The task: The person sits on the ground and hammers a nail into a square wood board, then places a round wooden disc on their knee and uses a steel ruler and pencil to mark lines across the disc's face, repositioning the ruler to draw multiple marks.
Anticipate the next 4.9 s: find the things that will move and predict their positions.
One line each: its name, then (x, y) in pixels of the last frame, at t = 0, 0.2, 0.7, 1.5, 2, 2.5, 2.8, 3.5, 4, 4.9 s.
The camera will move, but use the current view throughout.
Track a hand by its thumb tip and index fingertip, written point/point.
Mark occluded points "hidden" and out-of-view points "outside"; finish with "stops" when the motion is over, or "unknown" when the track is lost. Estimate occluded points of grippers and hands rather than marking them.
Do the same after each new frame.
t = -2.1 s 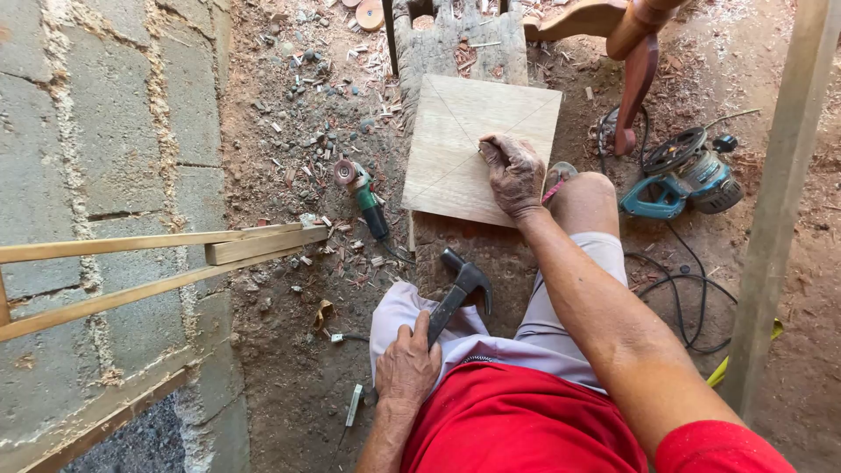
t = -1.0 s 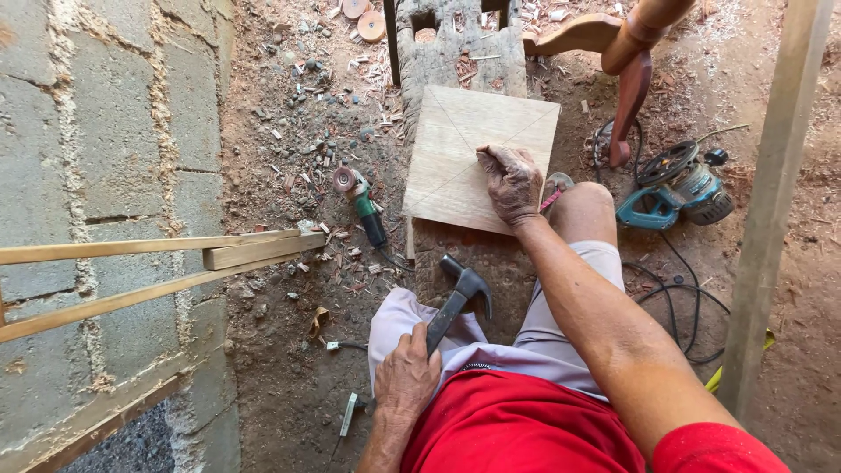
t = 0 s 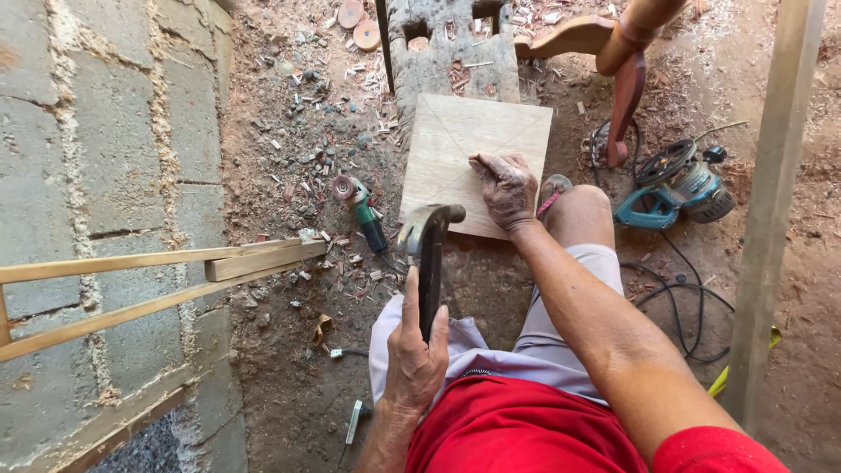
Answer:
claw hammer: (428, 263) (433, 234) (457, 178) (434, 189) (447, 182) (431, 196) (430, 197) (460, 173) stops
left hand: (442, 312)/(408, 268) (444, 289)/(417, 248) (450, 239)/(446, 193) (439, 248)/(422, 207) (448, 245)/(435, 203) (436, 252)/(419, 211) (436, 251)/(419, 211) (453, 235)/(448, 195) stops

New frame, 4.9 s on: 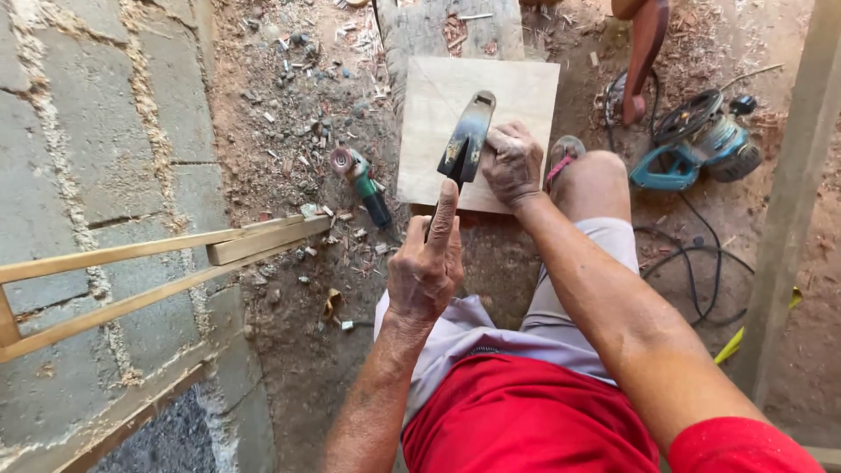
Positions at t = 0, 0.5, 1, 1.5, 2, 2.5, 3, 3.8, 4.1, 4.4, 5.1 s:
claw hammer: (461, 155) (461, 147) (443, 150) (459, 149) (463, 144) (455, 157) (393, 247) (454, 184) (455, 186) (462, 185) (467, 175)
square wood board: (478, 135) (478, 135) (478, 135) (478, 135) (478, 135) (478, 135) (474, 148) (478, 149) (482, 156) stops
small metal nail: hidden hidden (482, 126) (483, 124) (484, 142) (485, 160) (486, 178) stops
left hand: (455, 225)/(449, 184) (454, 217)/(449, 171) (447, 221)/(428, 177) (456, 217)/(446, 171) (456, 213)/(450, 165) (454, 227)/(442, 192) (415, 292)/(379, 258) (457, 247)/(443, 209) (455, 251)/(442, 215) (458, 247)/(452, 206) (459, 240)/(457, 200)
right hand: (486, 141)/(483, 139) (484, 140)/(481, 133) (485, 141)/(484, 124) (477, 140)/(479, 130) (483, 137)/(484, 136) (479, 140)/(479, 134) (519, 122)/(567, 83) (528, 152)/(583, 136) (471, 176)/(483, 148) (480, 165)/(485, 160) (484, 165)/(487, 156)

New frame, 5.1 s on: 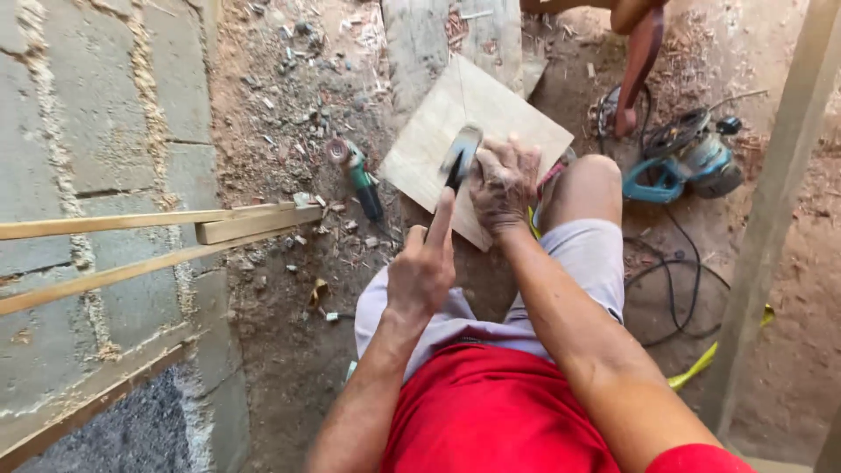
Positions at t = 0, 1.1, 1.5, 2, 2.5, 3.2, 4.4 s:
claw hammer: (456, 171) (453, 176) (424, 223) (387, 204) (380, 35) outside outside
square wood board: (474, 150) (474, 150) (478, 168) (454, 66) (444, 19) (445, 18) (444, 7)
left hand: (446, 235)/(445, 194) (443, 240)/(440, 198) (434, 270)/(406, 229) (412, 248)/(375, 213) (399, 106)/(363, 57) (413, 79)/(388, 36) (407, 73)/(382, 28)
right hand: (474, 166)/(478, 158) (472, 170)/(477, 165) (519, 179)/(573, 167) (489, 68)/(535, 40) (475, 25)/(496, 1) (477, 28)/(493, 6) (473, 21)/outside

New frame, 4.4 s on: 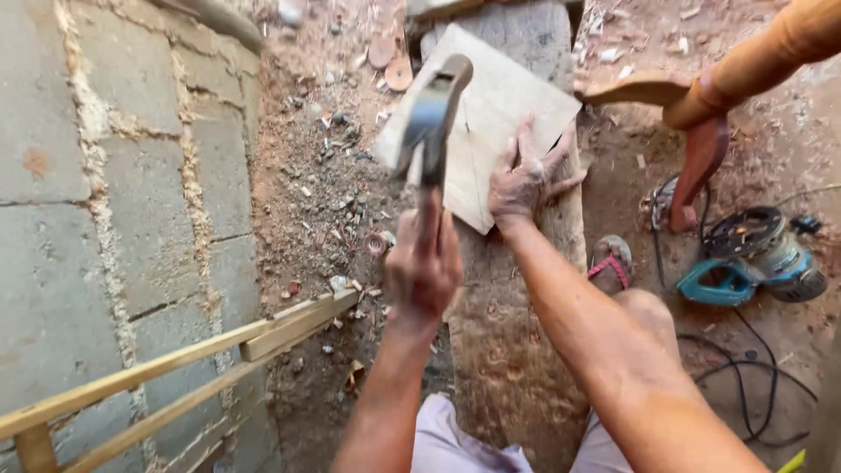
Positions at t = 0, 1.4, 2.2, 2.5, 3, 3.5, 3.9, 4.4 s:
claw hammer: (432, 142) (495, 405) (498, 408) (496, 415) (492, 405) (480, 400) stops
square wood board: (477, 129) (490, 125) (564, 115) (567, 165) (576, 221) (573, 259) (581, 228) (571, 217)
left hand: (444, 220)/(420, 188) (499, 457)/(475, 402) (506, 470)/(490, 404) (505, 465)/(483, 405) (500, 450)/(474, 394) (486, 436)/(475, 392) (485, 439)/(473, 394) (483, 440)/(474, 400)
right hand: (508, 143)/(527, 116) (483, 227)/(513, 168) (744, 85)/(710, 136) (766, 183)/(712, 195) (812, 291)/(741, 296) (792, 378)/(709, 363) (679, 367)/(669, 353) (630, 374)/(638, 356)

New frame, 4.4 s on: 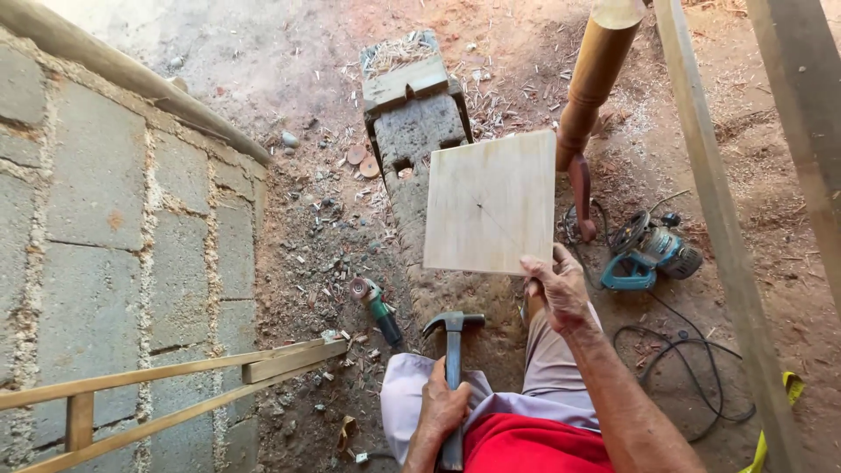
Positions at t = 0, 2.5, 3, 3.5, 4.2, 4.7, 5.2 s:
square wood board: (489, 205) (423, 214) (394, 222) (470, 169) (457, 132) (452, 150) (589, 84)
right hand: (527, 258)/(532, 250) (433, 274)/(425, 247) (436, 287)/(430, 257) (800, 107)/(820, 105) (686, 211)/(712, 210) (710, 292)/(725, 298) (707, 313)/(713, 318)

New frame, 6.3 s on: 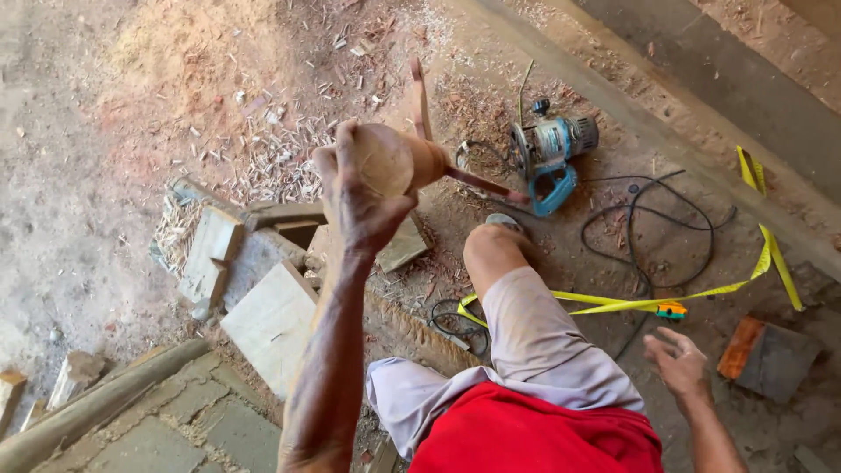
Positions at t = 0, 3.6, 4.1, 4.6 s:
turned wooden pedestal with curved legs: (397, 162) (354, 253) stops
left hand: (410, 189)/(351, 121) (370, 344)/(315, 332) (492, 225)/(402, 182) (462, 247)/(398, 198)

